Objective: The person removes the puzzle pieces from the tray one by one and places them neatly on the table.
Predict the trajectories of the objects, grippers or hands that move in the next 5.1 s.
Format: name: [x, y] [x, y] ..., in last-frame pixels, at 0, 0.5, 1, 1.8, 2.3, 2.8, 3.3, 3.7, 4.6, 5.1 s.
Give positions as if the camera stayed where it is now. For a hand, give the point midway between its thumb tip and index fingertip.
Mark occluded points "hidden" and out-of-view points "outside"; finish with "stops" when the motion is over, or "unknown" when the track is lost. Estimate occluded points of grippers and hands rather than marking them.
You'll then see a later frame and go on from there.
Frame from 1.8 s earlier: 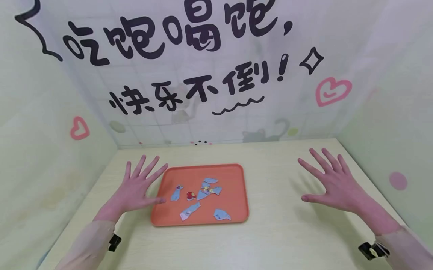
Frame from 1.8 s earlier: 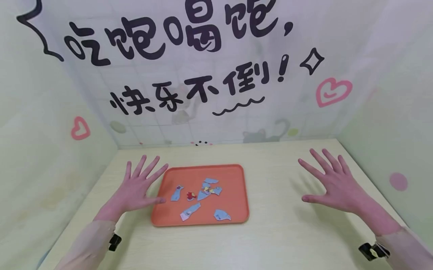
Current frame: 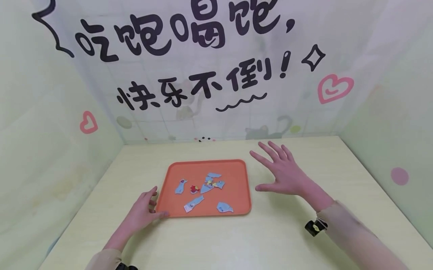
rounded blue puzzle piece: [225, 208] [225, 208] [225, 208] [223, 208] [223, 204] [235, 184] [249, 169] [255, 164] stops
right hand: [246, 170] [225, 175] [213, 190] [215, 208] [215, 205] [227, 185] [241, 169] [247, 164] stops

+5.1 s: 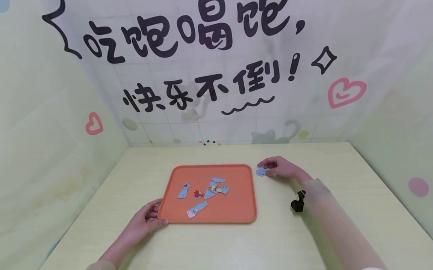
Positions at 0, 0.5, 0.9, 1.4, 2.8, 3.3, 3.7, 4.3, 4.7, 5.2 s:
blue puzzle piece with yellow cartoon: [220, 189] [220, 189] [220, 189] [220, 189] [247, 170] [268, 164] [280, 166] [285, 170] stops
right hand: [254, 168] [236, 164] [220, 177] [213, 191] [240, 173] [264, 165] [275, 167] [280, 171] stops

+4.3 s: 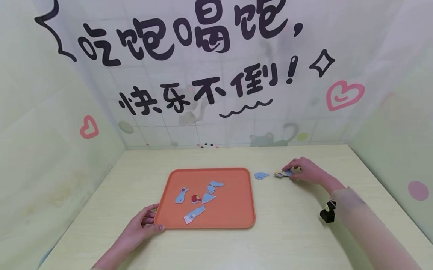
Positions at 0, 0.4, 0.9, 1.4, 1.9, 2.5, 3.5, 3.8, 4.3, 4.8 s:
right hand: [278, 174] [278, 175] [279, 176] [279, 176] [277, 173] [236, 162] [208, 183] [209, 184] [209, 184] [213, 180]

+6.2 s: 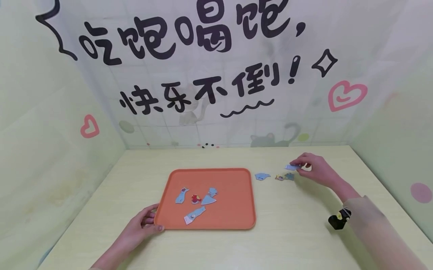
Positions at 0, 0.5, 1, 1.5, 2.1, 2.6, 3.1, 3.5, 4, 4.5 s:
small narrow blue puzzle piece: [292, 167] [305, 172] [307, 176] stops
right hand: [286, 167] [299, 172] [301, 176] [297, 175] [298, 176] [297, 176] [296, 175] [276, 164] [227, 167] [194, 192]

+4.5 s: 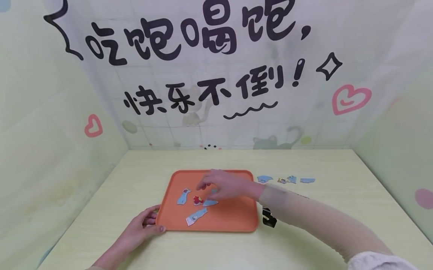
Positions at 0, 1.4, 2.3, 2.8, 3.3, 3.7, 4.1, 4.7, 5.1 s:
long blue puzzle piece with pale pink end: [197, 216] [200, 213] [219, 188] [243, 173] [269, 167] [300, 163] [322, 166] [331, 176] [331, 179]
right hand: [196, 193] [195, 211] [214, 188] [237, 174] [263, 167] [292, 164] [313, 167] [321, 176] [321, 178]

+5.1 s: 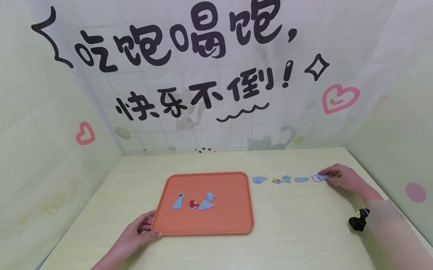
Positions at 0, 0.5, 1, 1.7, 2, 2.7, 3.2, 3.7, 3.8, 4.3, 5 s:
triangular blue puzzle piece: [206, 205] [206, 205] [206, 205] [206, 205] [206, 205] [206, 205] [206, 205] [205, 205] [205, 205] [204, 203] [224, 191]
right hand: [314, 177] [314, 178] [309, 173] [256, 158] [231, 163] [200, 184] [197, 200] [198, 205] [198, 205] [196, 202] [216, 190]

